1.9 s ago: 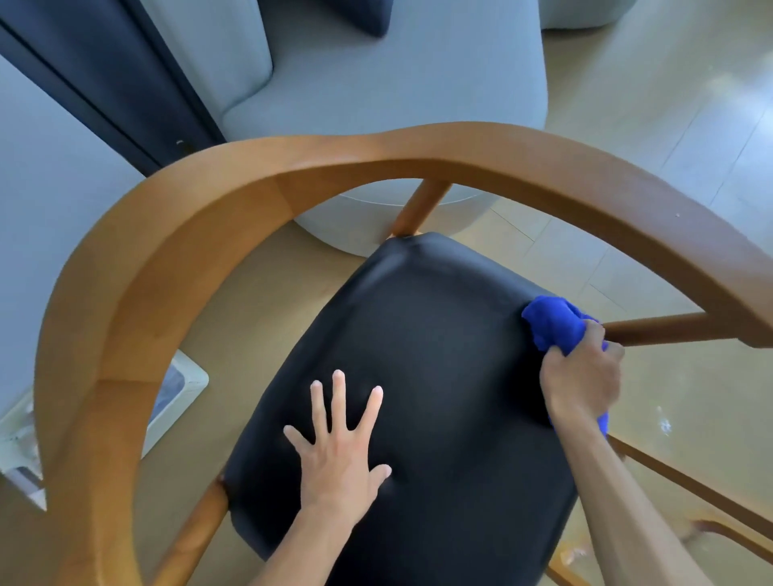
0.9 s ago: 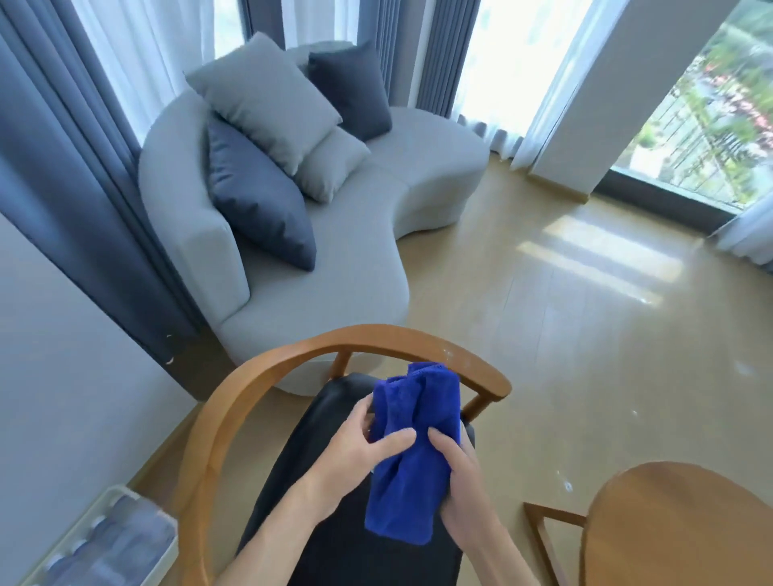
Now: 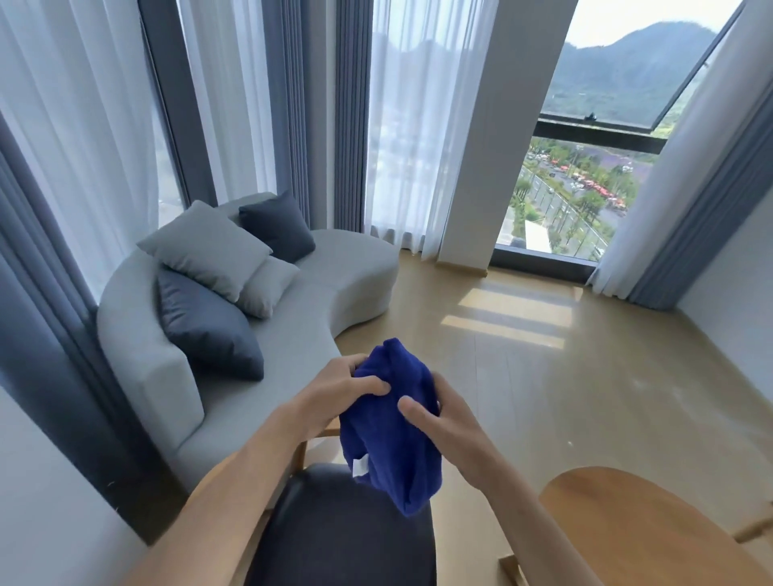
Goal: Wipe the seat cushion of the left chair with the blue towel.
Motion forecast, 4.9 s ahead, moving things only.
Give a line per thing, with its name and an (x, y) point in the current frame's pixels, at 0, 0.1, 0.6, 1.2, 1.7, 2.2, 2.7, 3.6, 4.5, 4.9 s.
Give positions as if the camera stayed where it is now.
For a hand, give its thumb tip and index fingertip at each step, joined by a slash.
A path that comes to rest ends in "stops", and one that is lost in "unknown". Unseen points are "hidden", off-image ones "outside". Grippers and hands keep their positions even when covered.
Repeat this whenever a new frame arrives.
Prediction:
blue towel: (389, 425) (387, 414) (409, 392) (425, 373) (404, 382) (390, 377) (404, 385) (391, 366) (400, 349) (391, 368)
left hand: (390, 387)/(397, 373) (387, 382)/(393, 367) (386, 384)/(392, 341) (398, 314)/(401, 304) (380, 307)/(383, 309) (387, 289)/(385, 297) (367, 323)/(370, 288) (373, 327)/(366, 290) (360, 322)/(360, 316) (349, 297)/(348, 289)
right hand: (396, 397)/(398, 372) (388, 424)/(396, 372) (438, 339)/(432, 344) (450, 320)/(448, 299) (445, 307)/(432, 291) (460, 297)/(447, 304) (443, 333)/(441, 325) (436, 327)/(440, 304) (455, 323)/(442, 321) (436, 325)/(446, 302)

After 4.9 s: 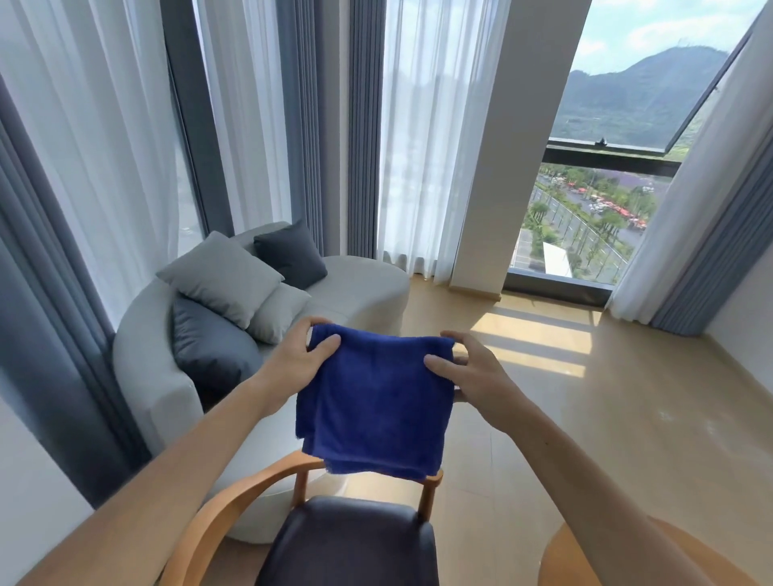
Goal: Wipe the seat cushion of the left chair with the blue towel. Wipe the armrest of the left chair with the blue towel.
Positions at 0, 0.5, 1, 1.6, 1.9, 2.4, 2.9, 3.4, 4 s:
blue towel: (377, 404) (384, 394) (384, 392) (384, 452) (417, 438) (419, 473) (416, 454) (330, 441) (405, 451)
left hand: (337, 330)/(336, 323) (342, 364)/(350, 328) (345, 389)/(349, 369) (372, 414)/(389, 389) (409, 401)/(419, 377) (410, 441)/(420, 429) (323, 443)/(318, 428) (293, 455)/(287, 447) (286, 457)/(285, 448)
right hand: (423, 360)/(435, 335) (433, 362)/(434, 337) (420, 391)/(423, 374) (393, 434)/(386, 424) (426, 426)/(412, 420) (421, 454)/(411, 445) (403, 455)/(423, 441) (311, 446)/(326, 430) (394, 453)/(410, 441)

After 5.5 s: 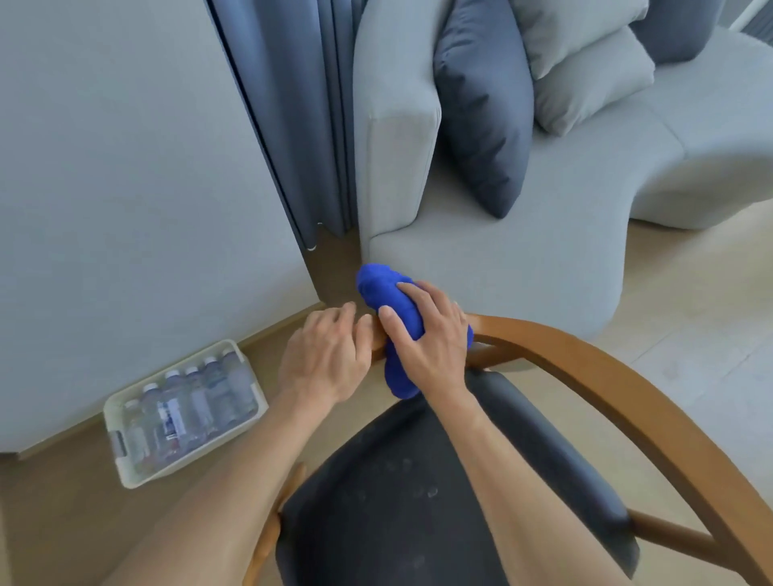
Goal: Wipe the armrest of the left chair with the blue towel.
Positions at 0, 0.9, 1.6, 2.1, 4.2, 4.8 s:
blue towel: (401, 321) (376, 330) (330, 361) (195, 556) outside outside
left hand: (363, 314)/(353, 322) (276, 418)/(272, 385) (203, 537)/(231, 505) outside/(225, 585) outside/(230, 564) (245, 549)/(284, 523)
right hand: (382, 304)/(394, 286) (358, 316)/(375, 293) (295, 371)/(316, 332) outside/(185, 551) outside outside

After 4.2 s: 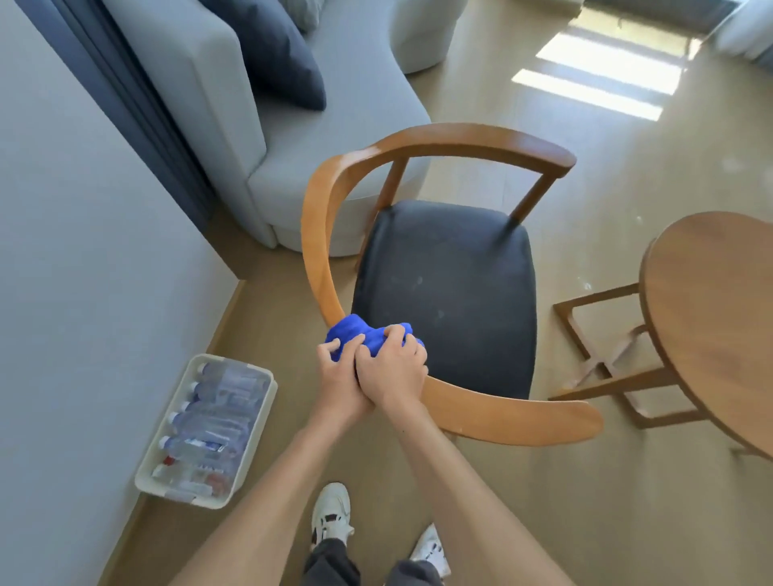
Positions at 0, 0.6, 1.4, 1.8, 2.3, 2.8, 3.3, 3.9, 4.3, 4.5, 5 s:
blue towel: (365, 338) (387, 359) (440, 391) (552, 410) (553, 423) (520, 412) (409, 380) (341, 309) (442, 379) (452, 359) (429, 293)
left hand: (370, 379)/(354, 334) (354, 328)/(361, 310) (376, 347)/(368, 333) (379, 347)/(368, 335) (378, 347)/(363, 335) (376, 344)/(368, 332) (359, 329)/(368, 312) (317, 264)/(312, 241) (338, 277)/(323, 239) (363, 264)/(358, 226) (374, 309)/(361, 292)
right hand: (365, 344)/(387, 329) (369, 382)/(381, 358) (408, 383)/(433, 365) (552, 416)/(558, 390) (519, 403)/(527, 392) (494, 411)/(515, 382) (376, 379)/(396, 353) (324, 325)/(335, 282) (452, 411)/(438, 367) (465, 363)/(450, 334) (418, 322)/(412, 294)

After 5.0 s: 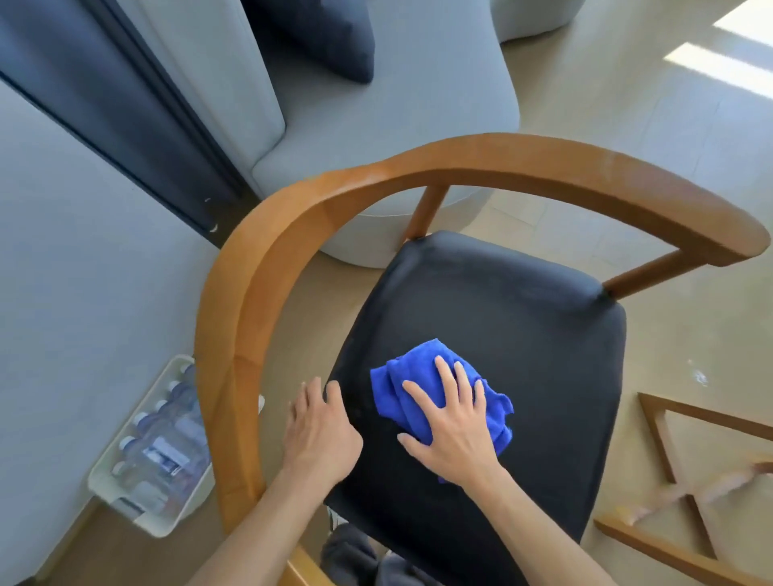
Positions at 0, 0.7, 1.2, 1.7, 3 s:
blue towel: (435, 396) (388, 389) (465, 343) (495, 445) (601, 380)
left hand: (336, 415)/(330, 376) (317, 388)/(304, 383) (363, 401)/(344, 365) (429, 394)/(426, 340) (427, 399)/(425, 344)
right hand: (404, 440)/(410, 389) (398, 393)/(374, 394) (460, 359)/(453, 328) (516, 442)/(495, 448) (598, 387)/(602, 361)

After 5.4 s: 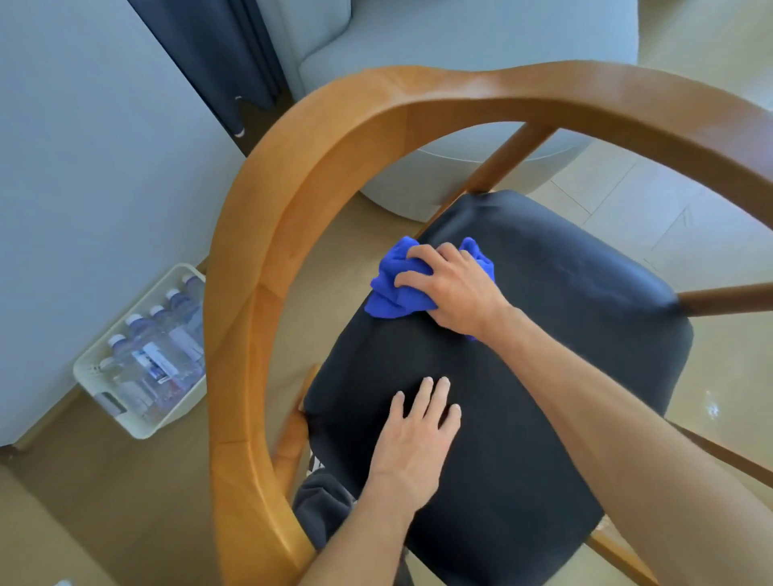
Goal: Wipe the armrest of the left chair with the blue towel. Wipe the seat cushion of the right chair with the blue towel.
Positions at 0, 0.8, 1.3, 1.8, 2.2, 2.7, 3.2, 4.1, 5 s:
blue towel: (417, 278) (374, 500) (537, 533) (541, 566) outside hidden hidden hidden hidden
left hand: (444, 460)/(469, 402) (390, 348)/(403, 320) (426, 374)/(449, 332) (444, 423)/(459, 386) outside unknown
right hand: (430, 292)/(401, 278) (368, 556)/(359, 556) (550, 543)/(529, 549) outside/(527, 579) outside unknown

